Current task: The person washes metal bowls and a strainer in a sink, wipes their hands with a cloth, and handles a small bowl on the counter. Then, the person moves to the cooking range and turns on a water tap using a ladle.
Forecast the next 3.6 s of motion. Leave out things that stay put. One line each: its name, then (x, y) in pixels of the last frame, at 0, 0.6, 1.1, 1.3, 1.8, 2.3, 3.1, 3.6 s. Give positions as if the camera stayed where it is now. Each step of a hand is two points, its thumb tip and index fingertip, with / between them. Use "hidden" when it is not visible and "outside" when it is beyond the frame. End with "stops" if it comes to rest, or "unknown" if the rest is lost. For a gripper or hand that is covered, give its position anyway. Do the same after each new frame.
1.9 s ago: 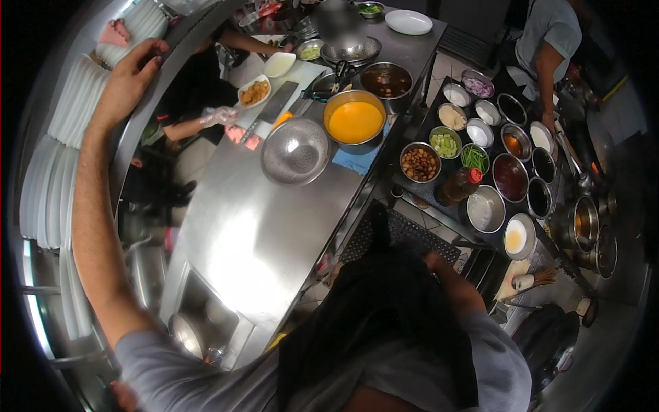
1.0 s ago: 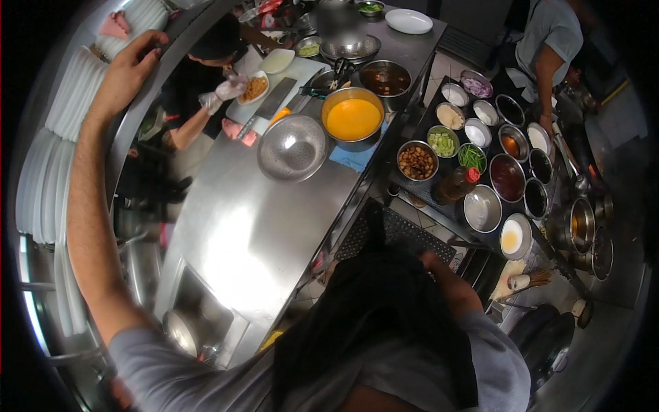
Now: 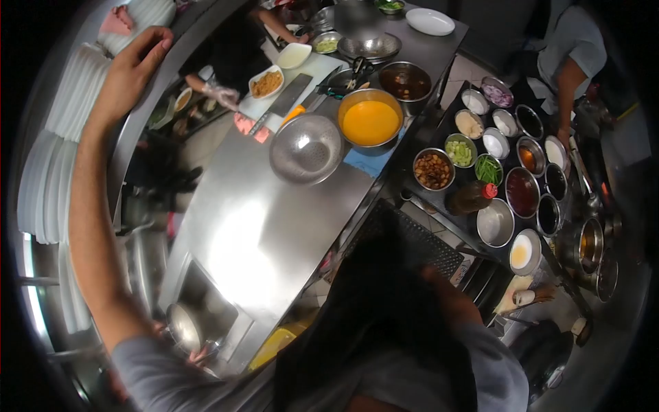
right hand: (414, 271)/(414, 269) (404, 254)/(408, 255) (412, 259)/(414, 260) stops

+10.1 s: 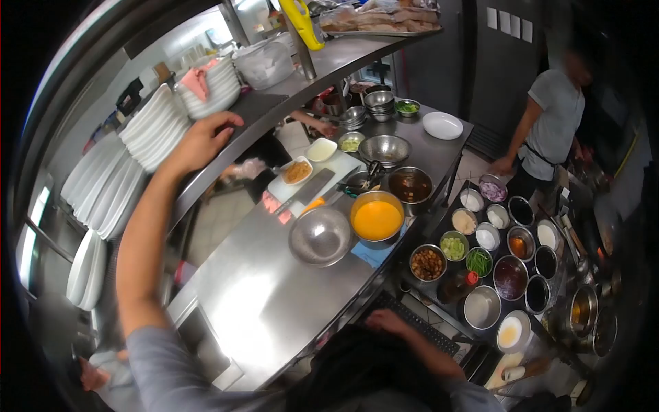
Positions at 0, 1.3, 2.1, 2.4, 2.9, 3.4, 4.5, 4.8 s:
left hand: (229, 131)/(237, 121) (225, 135)/(234, 126) (246, 86)/(251, 79) (277, 89)/(277, 87) (272, 89)/(271, 91) (267, 93)/(266, 94) (271, 94)/(273, 93) (273, 95)/(276, 91)
right hand: (370, 317)/(368, 320) (159, 196)/(156, 184) (252, 117)/(253, 109) (258, 116)/(262, 110) (259, 115)/(257, 107) (250, 124)/(249, 117) (258, 122)/(258, 118) (278, 109)/(275, 106)

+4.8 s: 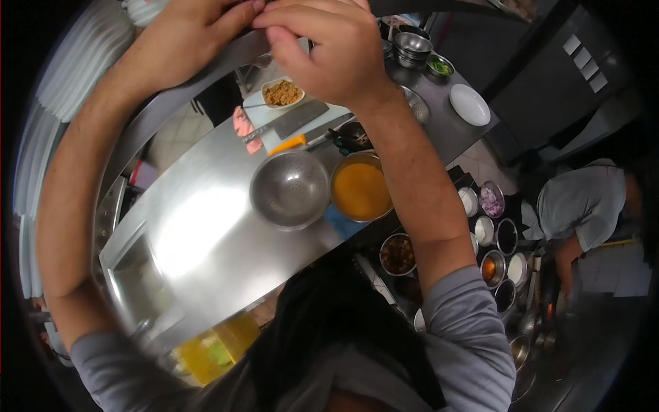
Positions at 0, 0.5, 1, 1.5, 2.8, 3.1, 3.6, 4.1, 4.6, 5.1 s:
left hand: (269, 1)/outside (257, 6)/outside (258, 9)/outside outside (264, 9)/outside outside (265, 3)/outside (262, 4)/outside (271, 17)/(278, 0) (267, 18)/outside
right hand: (272, 32)/(268, 24) (284, 29)/(284, 24) (286, 29)/(286, 25) (292, 25)/(288, 10) (296, 26)/outside (295, 25)/(297, 1) (294, 26)/(292, 2) (291, 25)/outside outside outside/(348, 394)

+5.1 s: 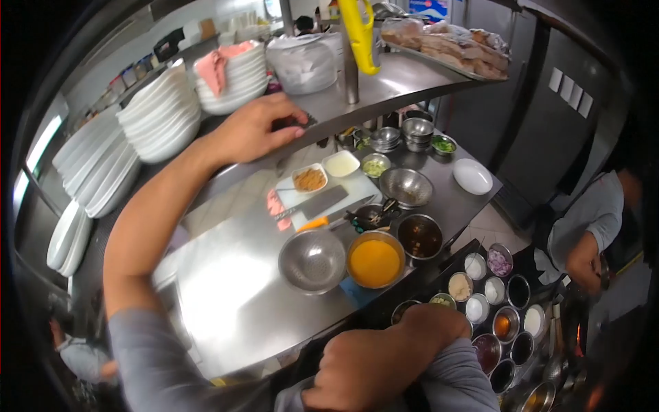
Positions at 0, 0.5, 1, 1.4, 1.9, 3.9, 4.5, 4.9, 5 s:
left hand: (295, 131)/(300, 118) (298, 133)/(304, 120) (302, 133)/(308, 123) (301, 131)/(307, 121) (300, 134)/(309, 122) (288, 208)/(296, 195) (286, 350)/(290, 349) (238, 328)/(241, 326) (174, 310)/(174, 308)
right hand: (333, 407)/(336, 385) outside outside outside outside outside outside (341, 374)/(340, 370) (361, 379)/(361, 377)

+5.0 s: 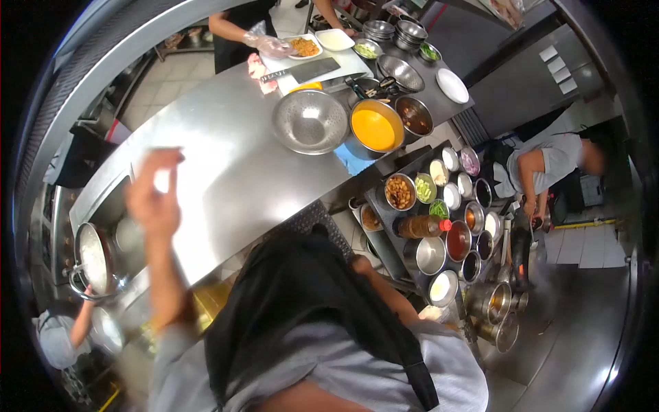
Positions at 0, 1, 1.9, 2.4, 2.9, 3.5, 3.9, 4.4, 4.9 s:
right hand: (346, 260)/(343, 258) (358, 269)/(359, 264) (364, 274)/(366, 273) (353, 271)/(354, 270) (356, 271)/(358, 272) (357, 267)/(357, 268) (357, 269)/(356, 269) (360, 271)/(361, 273) (362, 269)/(362, 271)

